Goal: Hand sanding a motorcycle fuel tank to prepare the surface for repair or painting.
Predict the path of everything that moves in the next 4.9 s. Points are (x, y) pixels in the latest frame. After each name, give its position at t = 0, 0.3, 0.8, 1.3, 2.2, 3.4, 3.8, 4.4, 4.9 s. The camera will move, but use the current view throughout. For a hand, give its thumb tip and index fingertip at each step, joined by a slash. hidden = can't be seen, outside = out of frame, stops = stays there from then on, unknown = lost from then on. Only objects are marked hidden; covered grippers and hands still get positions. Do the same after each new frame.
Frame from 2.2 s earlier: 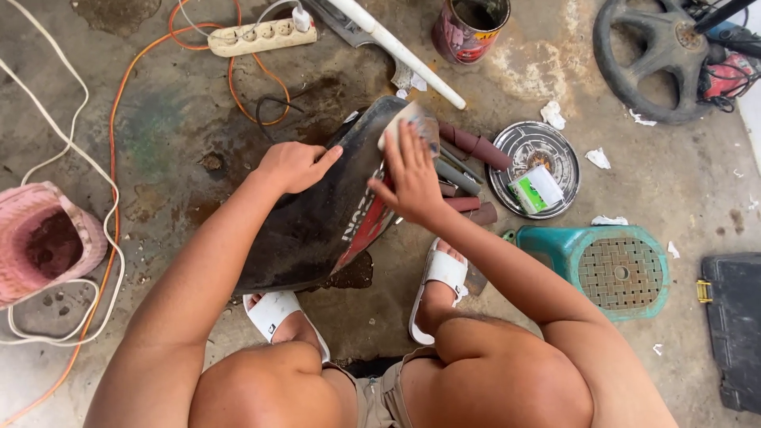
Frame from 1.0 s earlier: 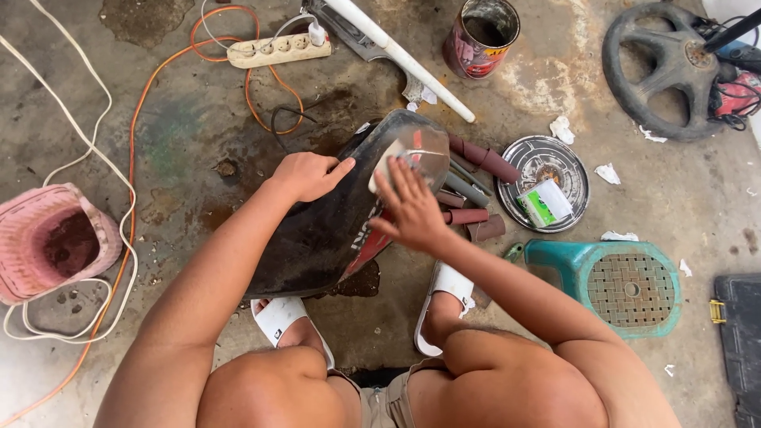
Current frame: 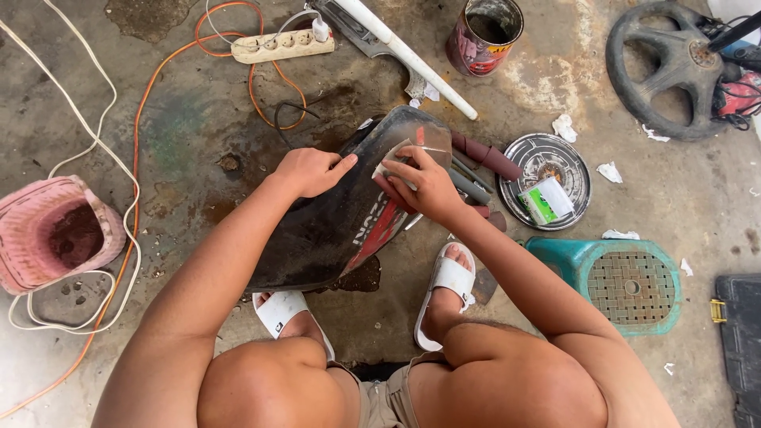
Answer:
sandpaper sheet: (396, 165) (398, 171) (425, 135) (418, 144) (416, 149) (408, 151) (392, 174) (418, 145) (424, 140)
right hand: (389, 178)/(383, 162) (377, 194)/(382, 162) (400, 154)/(413, 117) (389, 164)/(410, 124) (392, 169)/(413, 130) (385, 175)/(400, 131) (374, 202)/(384, 154) (393, 171)/(412, 130) (394, 165)/(416, 124)

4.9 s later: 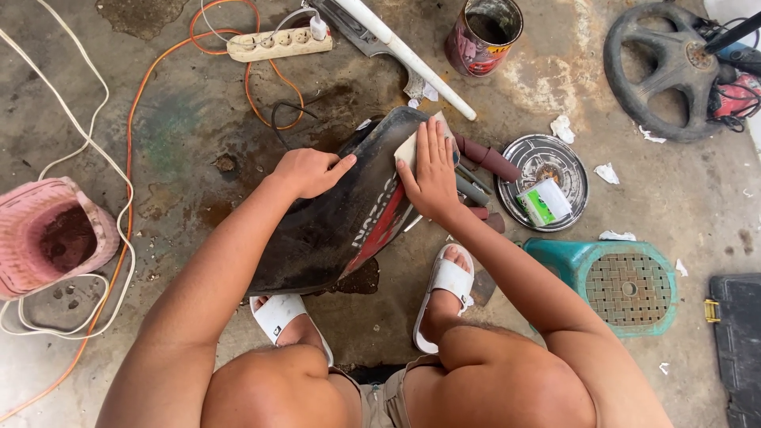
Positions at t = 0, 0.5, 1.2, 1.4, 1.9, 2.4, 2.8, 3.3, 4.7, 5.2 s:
sandpaper sheet: (424, 143) (419, 145) (393, 173) (409, 150) (406, 152) (415, 142) (402, 154) (401, 162) (407, 149) (417, 143)
right hand: (394, 167)/(416, 126) (389, 170)/(412, 129) (369, 201)/(382, 158) (384, 179)/(399, 135) (381, 185)/(394, 141) (383, 169)/(403, 128) (379, 184)/(391, 141) (377, 194)/(387, 151) (380, 184)/(394, 141) (385, 173)/(403, 131)

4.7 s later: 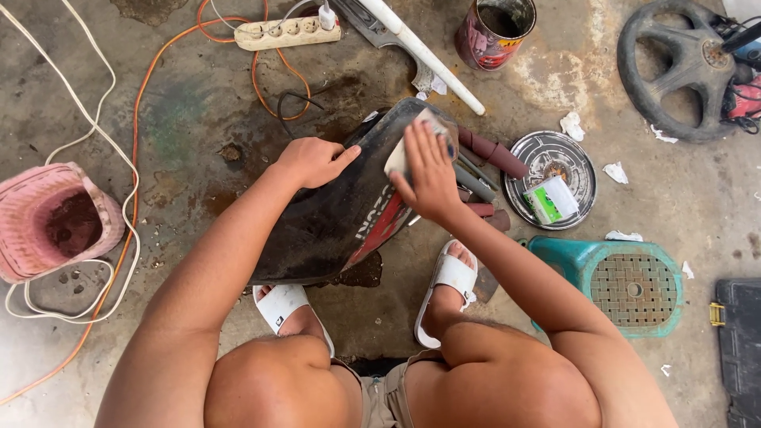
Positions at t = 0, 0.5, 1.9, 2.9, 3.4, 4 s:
sandpaper sheet: (416, 143) (426, 137) (427, 133) (422, 139) (416, 143) (396, 183)
right hand: (388, 177)/(402, 134) (393, 167)/(413, 124) (393, 163)/(414, 118) (390, 167)/(410, 125) (385, 175)/(403, 133) (375, 213)/(380, 172)

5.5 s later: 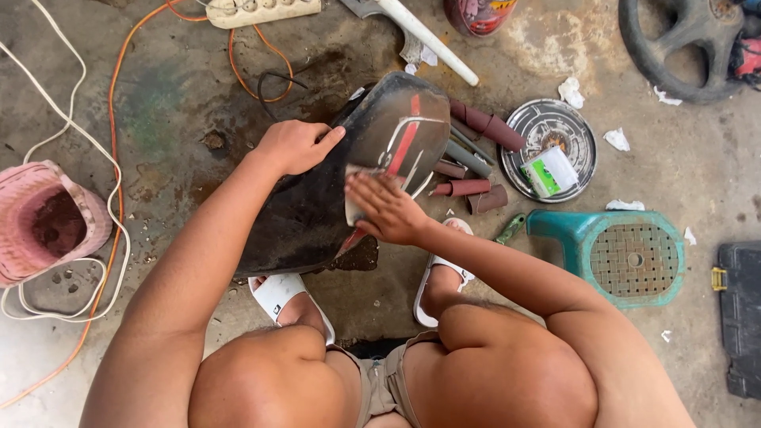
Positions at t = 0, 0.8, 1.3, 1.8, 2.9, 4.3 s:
sandpaper sheet: (369, 195) (363, 216) (368, 196) (389, 174) (433, 104) (408, 117)
right hand: (355, 218)/(349, 179) (354, 240)/(343, 207) (355, 226)/(349, 186) (367, 205)/(371, 161) (397, 133)/(418, 92) (383, 155)/(392, 98)

